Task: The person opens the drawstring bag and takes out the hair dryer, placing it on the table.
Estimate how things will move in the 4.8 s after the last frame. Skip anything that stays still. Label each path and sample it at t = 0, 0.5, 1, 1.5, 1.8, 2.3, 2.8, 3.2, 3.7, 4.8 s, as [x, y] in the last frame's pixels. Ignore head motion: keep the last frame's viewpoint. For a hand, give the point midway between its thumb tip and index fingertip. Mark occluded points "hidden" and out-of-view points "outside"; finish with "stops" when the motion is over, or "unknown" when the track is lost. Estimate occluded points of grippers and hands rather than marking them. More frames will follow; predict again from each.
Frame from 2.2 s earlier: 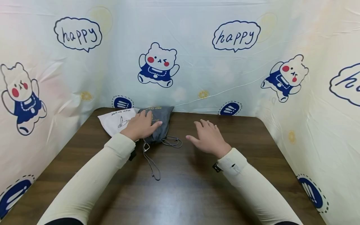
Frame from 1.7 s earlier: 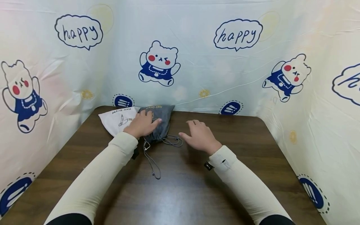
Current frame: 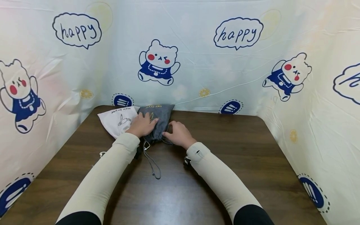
gray drawstring bag: [156, 121] [156, 121] [156, 123] [157, 123] [157, 124] [159, 126] [161, 128] [163, 129] [166, 130] [171, 135]
left hand: [147, 116] [146, 117] [146, 122] [147, 128] [148, 130] [151, 131] [152, 134] [154, 135] [157, 138] [163, 142]
right hand: [161, 129] [158, 129] [158, 132] [158, 135] [160, 137] [164, 139] [166, 140] [169, 141] [172, 144] [179, 149]

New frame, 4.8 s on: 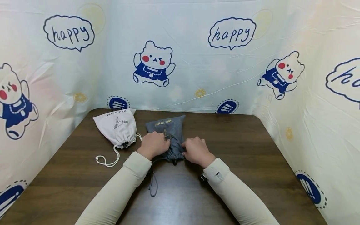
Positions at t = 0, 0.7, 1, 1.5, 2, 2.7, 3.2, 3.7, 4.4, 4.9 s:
gray drawstring bag: [168, 136] [170, 140] [171, 142] [172, 144] [175, 147] [179, 149] [179, 149] [179, 149] [179, 146] [179, 142]
left hand: [160, 144] [162, 148] [163, 149] [165, 151] [168, 155] [169, 157] [171, 165] [173, 174] [174, 170] [173, 160]
right hand: [176, 150] [179, 155] [181, 158] [182, 160] [186, 165] [191, 167] [190, 171] [188, 174] [190, 169] [189, 160]

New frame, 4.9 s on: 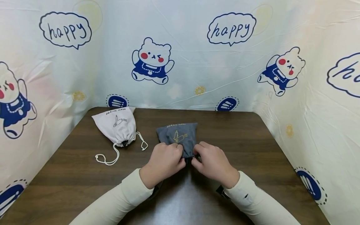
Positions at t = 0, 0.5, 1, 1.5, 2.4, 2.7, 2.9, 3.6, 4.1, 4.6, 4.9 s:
left hand: [173, 158] [174, 152] [175, 147] stops

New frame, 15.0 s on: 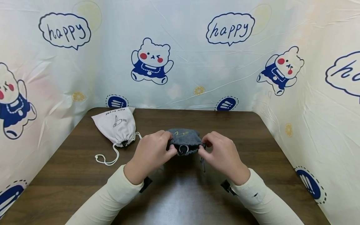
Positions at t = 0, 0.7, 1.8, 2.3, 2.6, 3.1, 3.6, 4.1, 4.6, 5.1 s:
left hand: [164, 144] [162, 143] [160, 143] [159, 144] [158, 145] [157, 146] stops

